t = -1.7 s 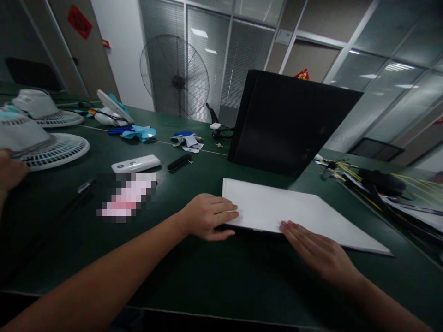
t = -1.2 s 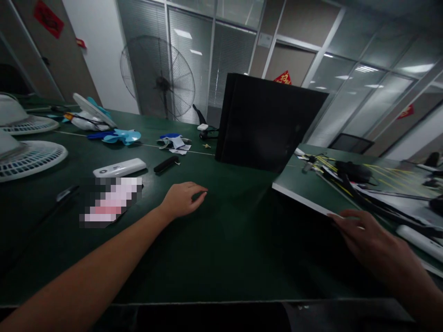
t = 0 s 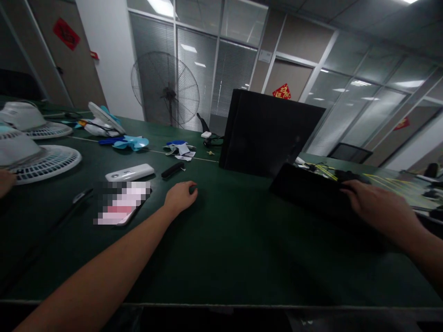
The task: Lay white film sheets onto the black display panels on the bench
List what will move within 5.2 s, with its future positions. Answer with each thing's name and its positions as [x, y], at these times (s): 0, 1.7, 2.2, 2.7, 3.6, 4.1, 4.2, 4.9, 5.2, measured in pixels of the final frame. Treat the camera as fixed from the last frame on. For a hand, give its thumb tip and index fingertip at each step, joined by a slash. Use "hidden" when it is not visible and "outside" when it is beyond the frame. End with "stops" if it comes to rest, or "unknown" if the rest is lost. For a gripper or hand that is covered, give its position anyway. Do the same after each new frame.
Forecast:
black display panel: [325, 201] [258, 236] stops
translucent film sheet: hidden [344, 219] [344, 219] [344, 219] [345, 223] [323, 221] [303, 216] [249, 214] [246, 217]
left hand: [197, 189]/[196, 186] [212, 204]/[213, 196] [213, 204]/[214, 195] [212, 204]/[213, 195] [212, 204]/[214, 194] [212, 202]/[212, 191] [212, 199]/[211, 189] [208, 200]/[202, 185] [208, 201]/[203, 189]

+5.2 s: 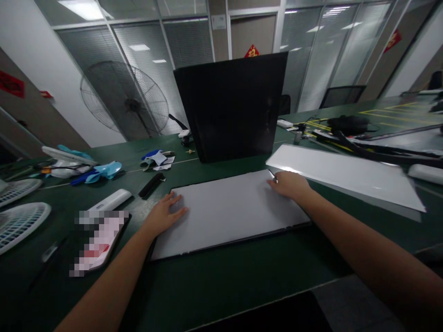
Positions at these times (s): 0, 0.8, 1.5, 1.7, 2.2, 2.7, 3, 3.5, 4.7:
translucent film sheet: [344, 177] [346, 180] [338, 188] [308, 190] [240, 202] [215, 221] [219, 209] stops
white film sheet: [345, 175] [345, 175] [345, 175] [345, 175] [345, 175] [345, 175] [345, 175] [345, 175] [334, 191]
left hand: [186, 208]/[182, 196] [181, 206]/[177, 198] [179, 206]/[178, 198] [178, 204]/[178, 198] [168, 193]/[172, 194] [175, 199]/[170, 194] [176, 200]/[170, 194] [177, 204]/[174, 197] [175, 203]/[175, 198]
right hand: [268, 181]/[275, 182] [291, 171]/[304, 167] [292, 169]/[299, 168] [278, 175]/[284, 173] [234, 223]/[231, 204] [237, 213]/[232, 203] [237, 214]/[234, 202] [282, 168]/[285, 161] [281, 169]/[291, 169]

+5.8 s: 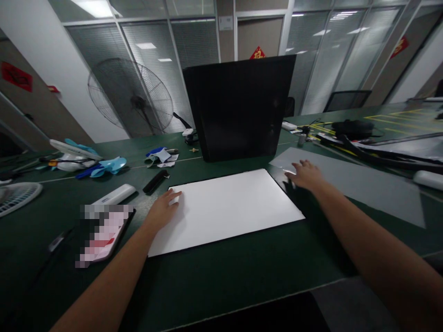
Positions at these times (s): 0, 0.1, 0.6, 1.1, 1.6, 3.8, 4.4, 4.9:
black display panel: [228, 238] [228, 238] [228, 238] [228, 238] [228, 238] [224, 227] [223, 220] [229, 223]
white film sheet: [225, 208] [225, 208] [225, 208] [225, 208] [225, 208] [225, 202] [226, 198] [232, 198]
translucent film sheet: [353, 183] [353, 182] [346, 182] [309, 186] [249, 193] [221, 201] [221, 198] [223, 197]
left hand: [175, 204]/[180, 194] [174, 203]/[180, 193] [179, 200]/[180, 194] [179, 200]/[180, 195] [175, 193]/[178, 194] [166, 194]/[161, 199] unknown
right hand: [282, 173]/[287, 165] [290, 172]/[303, 165] [290, 171]/[303, 169] unknown

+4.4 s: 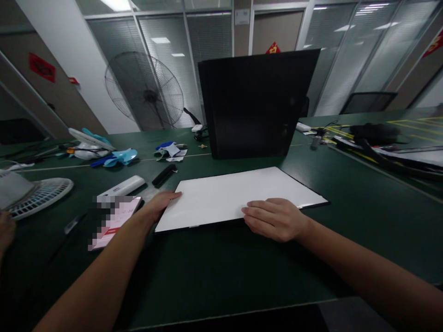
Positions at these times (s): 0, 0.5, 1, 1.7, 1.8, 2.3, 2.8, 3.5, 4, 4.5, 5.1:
black display panel: [234, 219] [239, 223] [301, 257] [360, 182] [366, 175] [361, 172] [264, 238] [239, 241] stops
translucent film sheet: hidden hidden hidden hidden hidden hidden [362, 200] [366, 192] [358, 193] [312, 200] [240, 211]
white film sheet: [237, 196] [243, 197] [317, 224] hidden hidden hidden [370, 188] stops
translucent film sheet: [237, 196] [243, 197] [330, 221] hidden hidden hidden hidden hidden hidden hidden hidden
right hand: [251, 224]/[248, 219] [251, 221]/[254, 226] [363, 284]/[336, 265] [364, 157]/[367, 153] [366, 152]/[367, 146] [377, 145]/[383, 140] [278, 287]/[253, 266] [309, 172]/[322, 165] [319, 176]/[336, 172] unknown

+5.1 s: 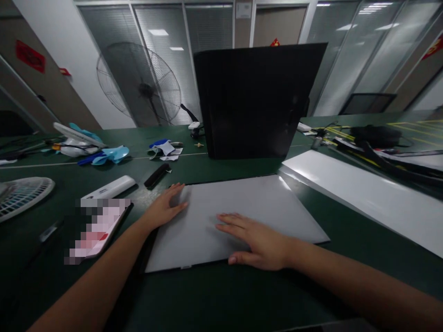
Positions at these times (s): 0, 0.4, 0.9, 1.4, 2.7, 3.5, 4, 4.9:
translucent film sheet: [360, 196] [360, 196] [360, 196] [360, 196] [377, 200] [255, 210] [232, 219] [227, 219]
white film sheet: [363, 194] [363, 194] [372, 203] [263, 210] [228, 221] stops
translucent film sheet: hidden hidden hidden [387, 190] [387, 190] [387, 190] [387, 190] [378, 211]
left hand: [187, 204]/[183, 186] [185, 202]/[188, 192] [190, 204]/[187, 193] [181, 193]/[184, 189] [183, 200]/[182, 192] [176, 192]/[179, 188] [182, 200]/[179, 190] [178, 200]/[180, 192]
right hand: [229, 265]/[216, 226] [303, 173]/[311, 162] [310, 179]/[320, 178] [240, 233]/[237, 207] [313, 178]/[320, 176] [241, 241]/[236, 218] [269, 189]/[266, 176] [304, 180]/[311, 181]

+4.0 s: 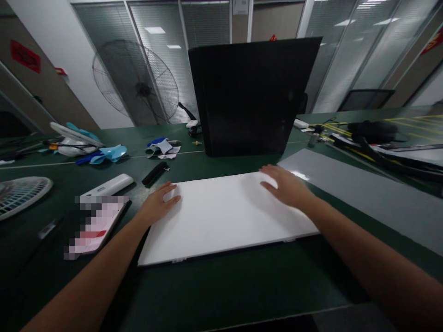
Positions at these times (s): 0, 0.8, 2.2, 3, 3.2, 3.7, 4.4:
translucent film sheet: [367, 194] [371, 204] [227, 215] stops
right hand: [265, 184]/[262, 172] [299, 176]/[307, 176] [272, 181]/[267, 171] stops

